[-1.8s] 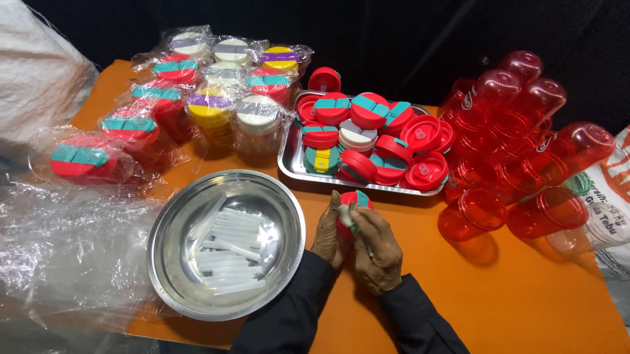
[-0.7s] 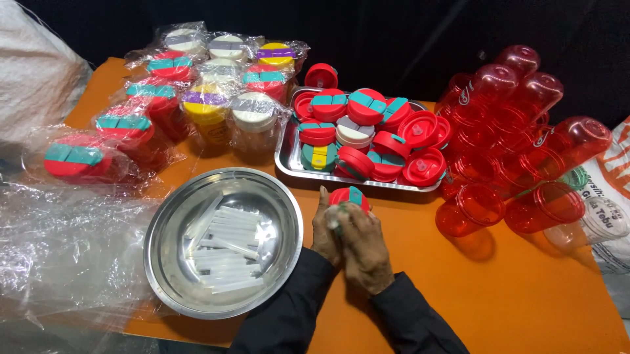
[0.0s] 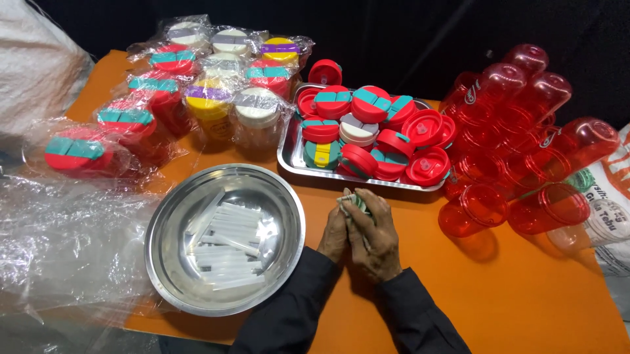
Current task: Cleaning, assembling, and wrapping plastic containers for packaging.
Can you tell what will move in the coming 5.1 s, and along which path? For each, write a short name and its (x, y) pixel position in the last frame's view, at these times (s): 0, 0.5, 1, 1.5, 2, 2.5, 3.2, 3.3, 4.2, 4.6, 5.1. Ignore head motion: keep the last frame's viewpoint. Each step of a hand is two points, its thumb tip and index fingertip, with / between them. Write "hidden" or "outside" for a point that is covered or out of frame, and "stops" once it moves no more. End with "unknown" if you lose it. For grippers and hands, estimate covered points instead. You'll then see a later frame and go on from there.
red lid with teal flaps: (353, 200) (354, 199) (343, 211) (354, 222) (347, 228) (342, 211) (364, 221) (365, 222) (348, 227) stops
green and white patterned cloth: (352, 205) (342, 212) (356, 216) (370, 201) (361, 204) (357, 219) (413, 244) (410, 247) (425, 248) stops
left hand: (347, 194)/(359, 205) (337, 187)/(350, 203) (318, 188)/(348, 190) (340, 193)/(358, 211) (346, 200)/(367, 212) (322, 189)/(344, 206) (388, 226)/(360, 201) (388, 229)/(359, 203) (279, 261)/(288, 229) (229, 250)/(226, 226) (227, 251)/(228, 226)
right hand: (349, 219)/(347, 203) (345, 227)/(347, 203) (358, 226)/(363, 200) (380, 208)/(371, 191) (352, 224)/(351, 202) (351, 233)/(361, 207) (394, 249)/(405, 230) (384, 253)/(403, 228) (311, 243)/(302, 232) (248, 213)/(244, 212) (245, 209)/(247, 207)

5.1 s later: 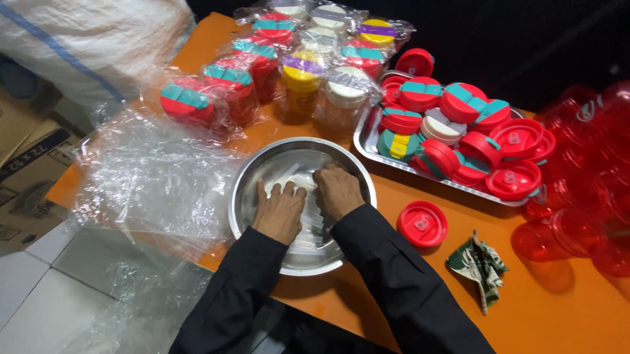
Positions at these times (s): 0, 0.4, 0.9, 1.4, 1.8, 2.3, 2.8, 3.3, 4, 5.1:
translucent plastic straw: hidden (376, 165) (463, 199) (451, 203) (445, 208) (438, 210) stops
left hand: (295, 218)/(300, 194) (354, 212)/(357, 190) (444, 252)/(419, 202) (437, 239)/(426, 206) (423, 219)/(418, 213) (418, 220)/(416, 212) stops
right hand: (317, 182)/(318, 181) (379, 181)/(379, 168) (454, 205)/(457, 198) (450, 208)/(452, 199) (435, 212)/(439, 203) (430, 213)/(429, 204) (426, 212)/(427, 201) (424, 211)/(427, 207) stops

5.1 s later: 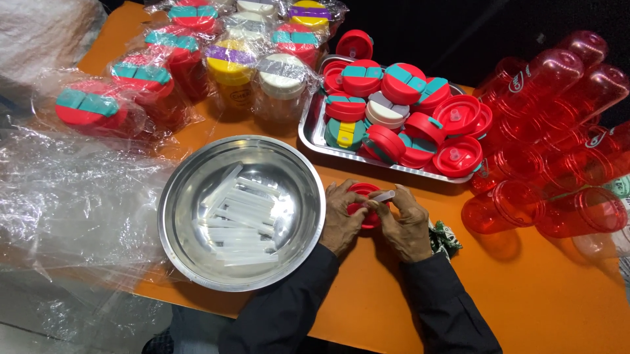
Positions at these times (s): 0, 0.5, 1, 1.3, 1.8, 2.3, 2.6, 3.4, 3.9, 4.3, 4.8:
left hand: (366, 208)/(366, 201) (364, 205)/(367, 202) (364, 207)/(365, 201) (365, 208)/(363, 200) (365, 205)/(366, 202) (363, 205)/(366, 201) (364, 205)/(367, 200) (361, 206)/(365, 199) (362, 206)/(365, 199) (363, 221)/(366, 198) (363, 225)/(367, 199)

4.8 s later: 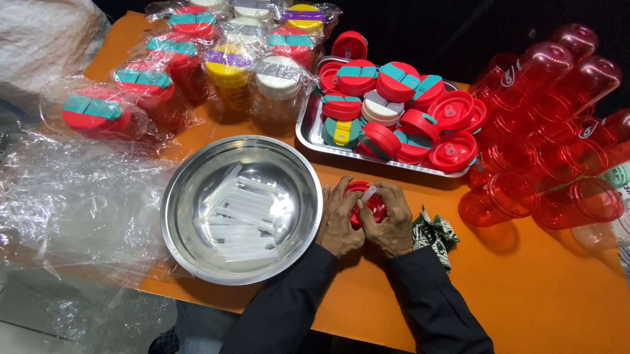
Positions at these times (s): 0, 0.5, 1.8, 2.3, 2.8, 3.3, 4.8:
green and white patterned cloth: (434, 235) (434, 235) (431, 183) (401, 170) (402, 168) (375, 185) (392, 206)
translucent plastic straw: (368, 195) (366, 196) (378, 164) (381, 188) (381, 184) (401, 175) (387, 197)
left hand: (360, 221)/(363, 195) (369, 228)/(354, 181) (387, 198)/(356, 170) (391, 207)/(363, 176) (391, 206)/(358, 171) (355, 178)/(375, 181) (346, 174)/(379, 197)
right hand: (360, 200)/(369, 193) (364, 205)/(374, 188) (426, 190)/(437, 176) (410, 186)/(408, 170) (409, 190)/(409, 176) (392, 204)/(386, 190) (414, 199)/(400, 189)

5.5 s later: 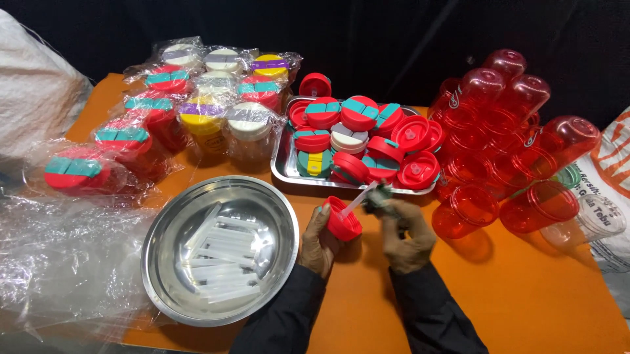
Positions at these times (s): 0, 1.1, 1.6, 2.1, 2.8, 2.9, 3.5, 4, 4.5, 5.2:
red lid with teal flaps: (342, 218) (349, 225) (343, 227) (347, 220) (346, 222) (347, 219) (337, 217) (333, 216) (335, 218) (343, 236)
green and white patterned cloth: (378, 201) (380, 200) (362, 205) (398, 192) (354, 201) (365, 198) (362, 214) (429, 260) (459, 269) (459, 269)
translucent plastic straw: (358, 200) (373, 211) (365, 213) (366, 204) (380, 193) (386, 195) (362, 209) (353, 207) (354, 211) (383, 247)
clear red plastic cup: (465, 211) (465, 211) (465, 211) (465, 211) (465, 211) (465, 211) (465, 211) (465, 211) (465, 211) (425, 223)
left hand: (327, 207)/(334, 208) (336, 203)/(349, 206) (324, 203)/(346, 203) (332, 207)/(335, 211) (340, 209)/(338, 205) (345, 212)/(341, 204) (323, 205)/(334, 196) (315, 204)/(328, 200) (316, 208)/(330, 202) (336, 235)/(338, 209)
right hand: (390, 210)/(395, 198) (393, 204)/(394, 199) (373, 214)/(371, 212) (399, 206)/(406, 194) (375, 216)/(364, 205) (385, 213)/(373, 202) (375, 216)/(371, 219) (439, 260)/(446, 255) (453, 221)/(513, 201) (402, 230)/(454, 190)

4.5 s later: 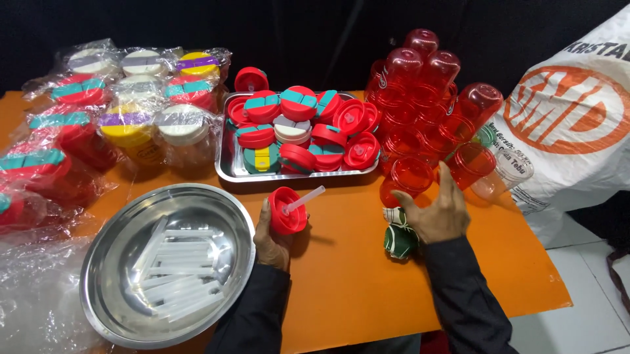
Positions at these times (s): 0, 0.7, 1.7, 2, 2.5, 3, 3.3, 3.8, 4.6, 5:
red lid with teal flaps: (286, 210) (295, 226) (314, 190) (309, 190) (313, 193) (306, 196) (311, 185) (307, 194) stops
translucent plastic straw: (304, 200) (334, 228) hidden hidden hidden hidden hidden hidden hidden hidden
clear red plastic cup: (406, 182) (370, 198) (322, 214) (311, 213) (307, 216) (304, 219) (305, 213) (302, 217) stops
left hand: (265, 203)/(280, 196) (287, 225)/(287, 200) (332, 210)/(303, 162) (334, 219)/(284, 170) (330, 215)/(292, 181) (328, 213)/(291, 180) (328, 210)/(291, 178) (326, 208)/(291, 179) (329, 213)/(293, 182) (331, 215)/(294, 183)
right hand: (395, 193)/(441, 165) (351, 209)/(390, 163) (311, 214)/(330, 168) (315, 218)/(330, 167) (349, 216)/(346, 187) (301, 223)/(294, 170) (320, 210)/(287, 171) (313, 223)/(289, 174) (306, 221)/(289, 161) (315, 223)/(300, 165)

